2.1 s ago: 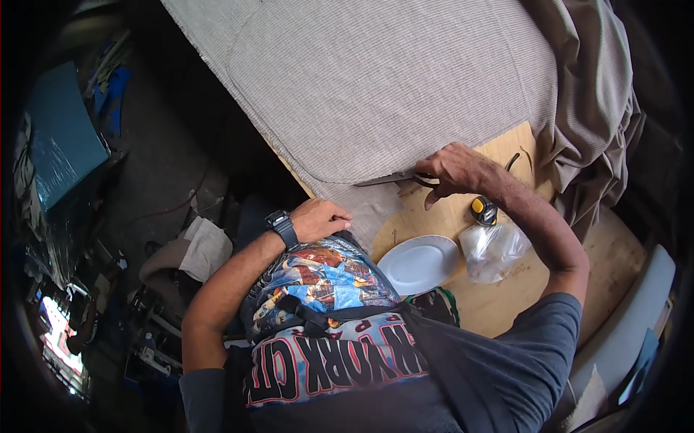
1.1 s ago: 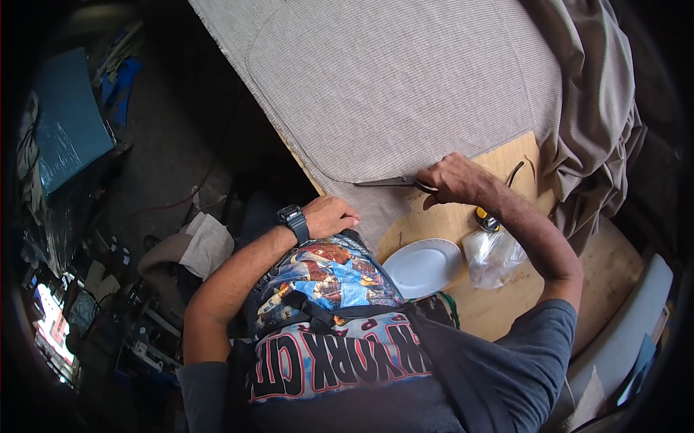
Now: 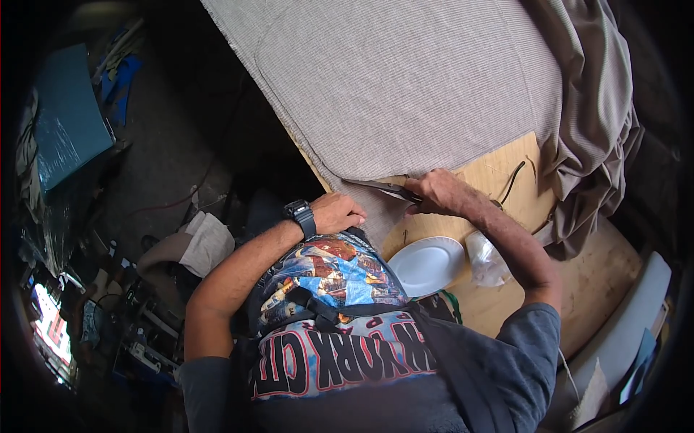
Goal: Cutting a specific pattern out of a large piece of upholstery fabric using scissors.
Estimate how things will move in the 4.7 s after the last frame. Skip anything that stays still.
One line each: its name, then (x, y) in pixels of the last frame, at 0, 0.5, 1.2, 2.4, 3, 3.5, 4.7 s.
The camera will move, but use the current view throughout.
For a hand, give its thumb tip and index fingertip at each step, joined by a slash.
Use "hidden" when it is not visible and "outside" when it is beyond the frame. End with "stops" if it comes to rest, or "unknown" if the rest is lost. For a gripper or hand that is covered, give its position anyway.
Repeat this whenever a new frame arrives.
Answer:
black-handled fabric scissors: (388, 188) (383, 194) (363, 201) (354, 196) (349, 192) (341, 186) (324, 156)
large beige upholstery fabric: (427, 81) (425, 78) (417, 74) (416, 71) (416, 69) (413, 60) (408, 7)
narrow beige fabric offcut: hidden hidden (335, 194) (332, 187) (328, 182) (316, 174) (291, 146)
left hand: (362, 221)/(362, 214) (361, 221)/(362, 215) (331, 196)/(332, 196) (330, 178)/(330, 185) (327, 178)/(327, 185) (314, 181)/(312, 185) (281, 169)/(275, 167)
right hand: (409, 217)/(413, 191) (396, 225)/(406, 201) (372, 236)/(382, 218) (354, 233)/(359, 213) (347, 228)/(355, 210) (331, 213)/(341, 198) (309, 175)/(333, 176)

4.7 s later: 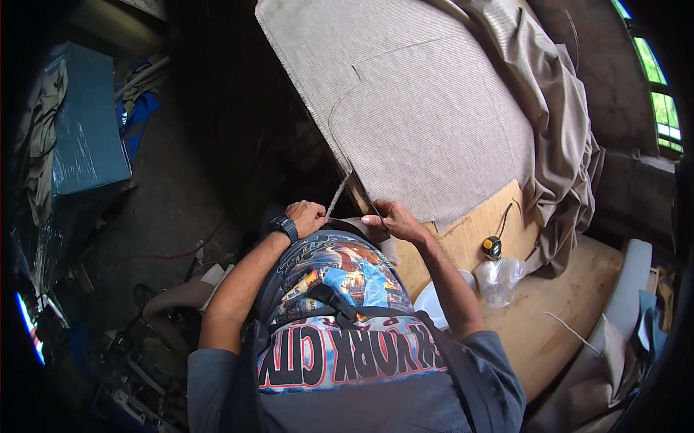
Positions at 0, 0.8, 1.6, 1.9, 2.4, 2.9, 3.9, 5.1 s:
black-handled fabric scissors: (372, 206) (362, 188) (352, 177) (352, 175) (364, 162) (356, 148) (341, 198) (322, 153)
large beige upholstery fabric: (439, 97) (434, 90) (434, 90) (435, 90) (431, 81) (432, 81) (405, 53) (404, 44)
narrow beige fabric offcut: (335, 200) (317, 186) (309, 182) (306, 176) (324, 150) (322, 152) hidden hidden
left hand: (326, 219)/(319, 218) (298, 205)/(296, 205) (286, 205)/(287, 206) (281, 208)/(281, 208) (322, 163)/(310, 137) (322, 155)/(326, 162) (321, 150)/(331, 139) (311, 123)/(315, 121)
right hand: (363, 220)/(377, 223) (353, 206)/(372, 211) (340, 190)/(359, 197) (340, 191)/(358, 197) (364, 192)/(385, 178) (363, 179)/(379, 156) (319, 213)/(328, 226) (300, 165)/(314, 174)

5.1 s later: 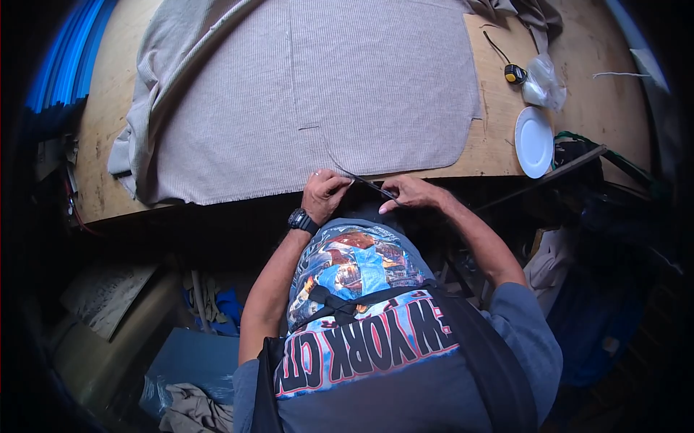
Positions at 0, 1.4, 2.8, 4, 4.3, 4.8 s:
black-handled fabric scissors: (377, 188) (351, 182) (340, 161) (341, 150) (344, 151) (363, 140)
left hand: (347, 187)/(347, 183) (322, 190)/(320, 187) (296, 187)/(295, 185) unknown
right hand: (382, 214)/(390, 201) (348, 209)/(363, 209) (326, 179)/(336, 188) (329, 170)/(346, 179) (335, 169)/(349, 181) (368, 156)/(385, 162)

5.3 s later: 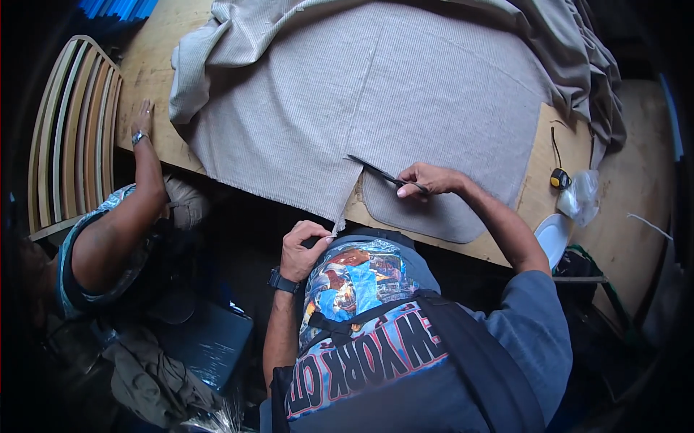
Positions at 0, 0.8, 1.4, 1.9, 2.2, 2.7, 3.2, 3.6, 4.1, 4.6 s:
black-handled fabric scissors: (387, 176) (383, 173) (380, 168) (374, 196) (360, 196) (357, 185) (363, 171) (367, 165) (369, 158) (374, 149)
large beige upholstery fabric: (369, 97) (364, 92) (368, 87) (372, 82) (377, 86) (383, 90) (388, 88) (393, 80) (395, 77) (394, 74)
left hand: (329, 239)/(327, 235) (322, 243)/(320, 239) (301, 235)/(299, 231) (297, 174)/(286, 160) (335, 171)/(323, 170) (339, 182)/(322, 186) (341, 189)/(325, 190) (320, 112)/(321, 108) (317, 121)/(318, 110) (317, 127)/(319, 115)
right hand: (397, 194)/(413, 198) (399, 197)/(415, 190) (394, 193)/(412, 185) (373, 224)/(390, 226) (345, 222)/(366, 229) (337, 201)/(348, 209) (343, 187)/(351, 200) (346, 179)/(353, 194) (349, 171)/(354, 184) (354, 159)/(361, 175)

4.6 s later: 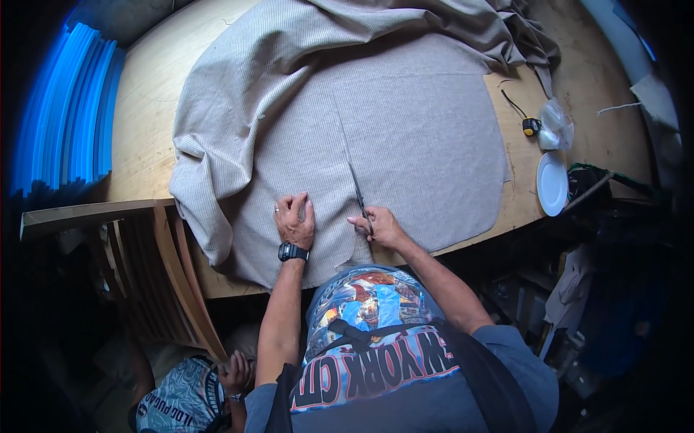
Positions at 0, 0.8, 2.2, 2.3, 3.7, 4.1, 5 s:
black-handled fabric scissors: (360, 200) (354, 179) (354, 152) (354, 153) (353, 157) (346, 163) (336, 160)
large beige upholstery fabric: (343, 132) (340, 124) (331, 104) stops
left hand: (309, 205)/(304, 195) (309, 207)/(305, 198) (310, 201)/(305, 194) (310, 200)/(305, 193) (305, 205)/(302, 199) (302, 197)/(300, 195) (286, 184)/(278, 169)
right hand: (349, 218)/(361, 225) (343, 195)/(355, 205) (354, 163)/(361, 173) (353, 163)/(361, 173) (351, 167)/(359, 177) (341, 174)/(349, 184) (323, 175)/(338, 185)

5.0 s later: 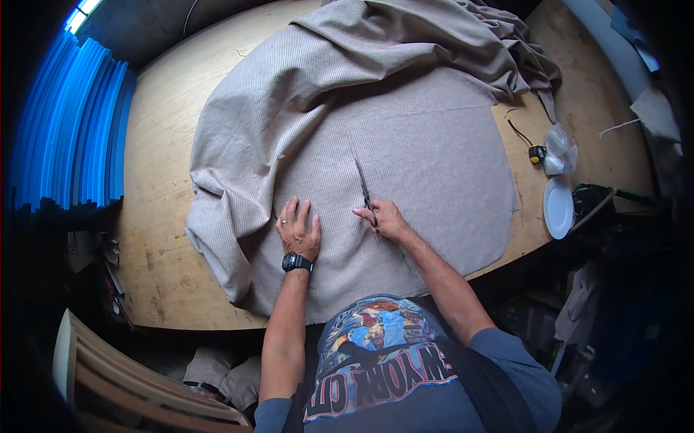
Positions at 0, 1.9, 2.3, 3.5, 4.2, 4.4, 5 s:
black-handled fabric scissors: (367, 195) (356, 160) (355, 158) (435, 278) (509, 241) (520, 243) (515, 230)
right hand: (354, 210)/(367, 219) (345, 172)/(357, 184) (345, 171)/(357, 181) (422, 298)/(431, 299) (506, 261)/(513, 259) (519, 262)/(524, 261) (515, 247)/(514, 246)

